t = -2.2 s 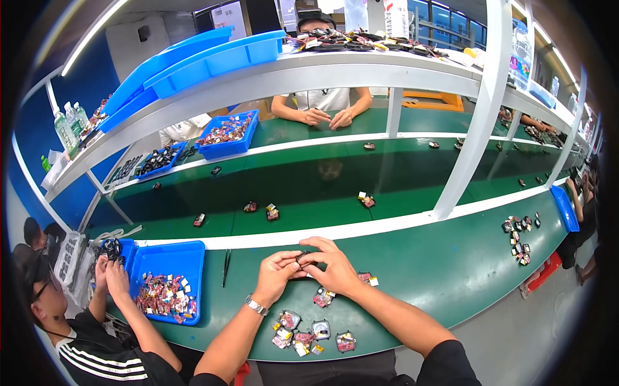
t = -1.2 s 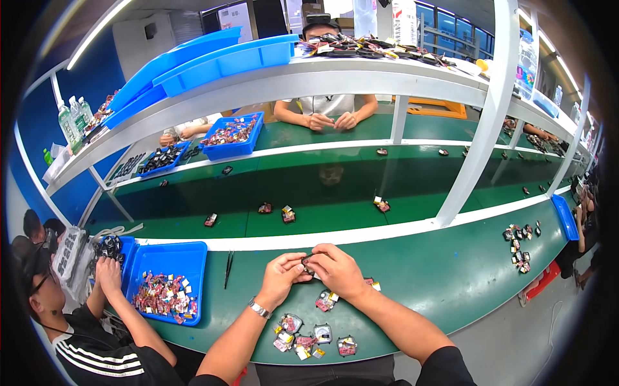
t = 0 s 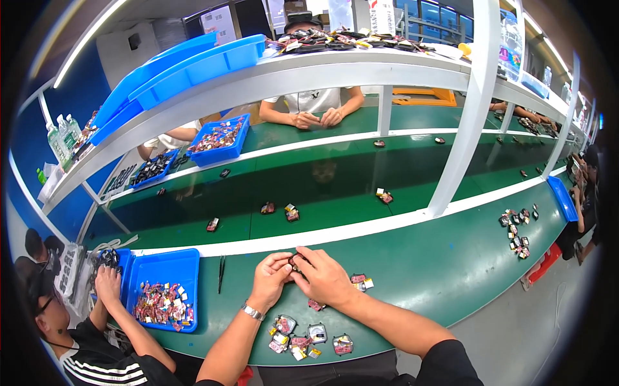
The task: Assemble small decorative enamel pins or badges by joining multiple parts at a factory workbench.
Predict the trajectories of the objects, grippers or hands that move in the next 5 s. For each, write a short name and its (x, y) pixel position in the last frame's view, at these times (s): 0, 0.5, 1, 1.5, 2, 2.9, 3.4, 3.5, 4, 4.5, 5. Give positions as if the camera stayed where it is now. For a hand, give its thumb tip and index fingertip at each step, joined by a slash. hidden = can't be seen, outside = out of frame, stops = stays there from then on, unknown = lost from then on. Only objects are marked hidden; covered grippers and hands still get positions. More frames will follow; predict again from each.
black casing with red circuit board: (294, 262) (303, 226) (374, 234) stops
black casing with red circuit board: (384, 196) (384, 196) (395, 194) (288, 281) (295, 275) (290, 283) (294, 281) (293, 281) (288, 282) (284, 282) (280, 289)
left hand: (288, 266)/(290, 254) (287, 261)/(291, 253) (291, 258)/(296, 251) (289, 259)/(304, 256) (301, 264)/(306, 254) (300, 271)/(305, 256) (296, 267)/(302, 257) (296, 267)/(302, 256) (296, 268)/(301, 258) (291, 265)/(296, 255) (295, 265)/(299, 253)
right hand: (299, 272)/(298, 260) (340, 211)/(347, 200) (389, 201)/(398, 187) (309, 276)/(295, 253) (317, 272)/(311, 265) (306, 271)/(306, 267) (306, 272)/(304, 266) (306, 272)/(303, 266) (304, 274)/(299, 267) (302, 274)/(297, 266) (309, 270)/(304, 262)

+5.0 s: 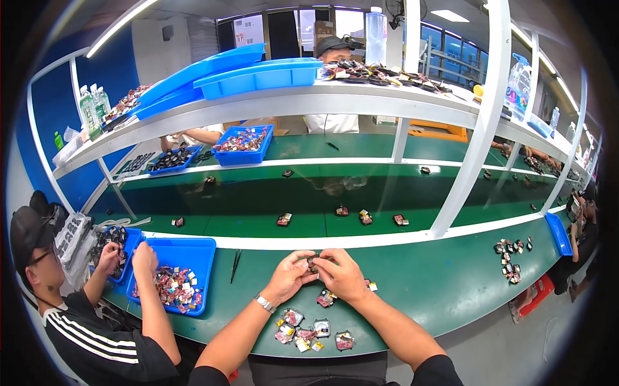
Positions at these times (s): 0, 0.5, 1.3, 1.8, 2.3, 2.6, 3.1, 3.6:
black casing with red circuit board: (400, 220) (400, 220) (400, 220) (400, 220) hidden hidden hidden (349, 259)
black casing with red circuit board: (312, 264) (320, 265) (334, 263) (355, 228) (353, 222) stops
right hand: (320, 269)/(317, 261) (318, 267)/(317, 261) (321, 264)/(320, 256) (346, 228)/(347, 223) (409, 219)/(415, 207) (413, 221)/(419, 209) (393, 231)/(394, 221) (350, 280)/(348, 257)

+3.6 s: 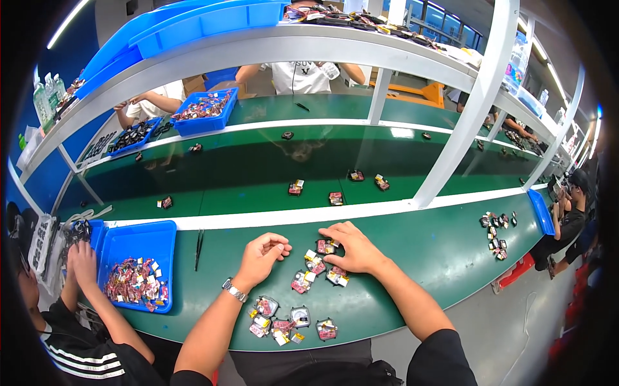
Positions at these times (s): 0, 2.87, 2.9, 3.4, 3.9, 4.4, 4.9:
black casing with red circuit board: (326, 247) hidden hidden (349, 236) stops
black casing with red circuit board: (336, 199) (336, 199) (336, 199) (336, 199) (394, 172) (385, 176) (393, 165)
black casing with red circuit board: (356, 176) (336, 218) (331, 224) (323, 233) stops
right hand: (328, 258)/(324, 232) (335, 221)/(342, 210) (329, 226)/(337, 215) (388, 190)/(393, 184) (376, 197)/(383, 180) (374, 193)/(375, 185) (377, 189)/(378, 184)

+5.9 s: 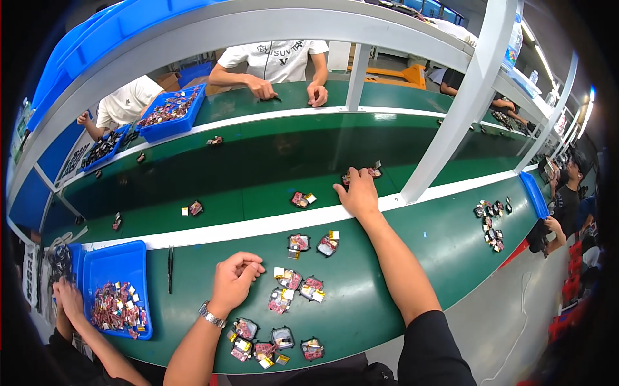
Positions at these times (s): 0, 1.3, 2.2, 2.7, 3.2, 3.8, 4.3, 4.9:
black casing with red circuit board: (347, 179) (216, 292) (230, 287) (241, 278) (242, 281) (244, 277) stops
left hand: (256, 263)/(261, 262) (206, 234)/(209, 231) (236, 244)/(251, 242) (245, 259)/(249, 240) (249, 265)/(254, 246) (246, 259)/(253, 246) stops
right hand: (342, 184)/(356, 173) (239, 288)/(223, 262) (266, 261)/(246, 237) (262, 261)/(256, 251) (261, 263)/(260, 259) (260, 265)/(257, 261) (257, 266)/(252, 259) (257, 266)/(250, 258)

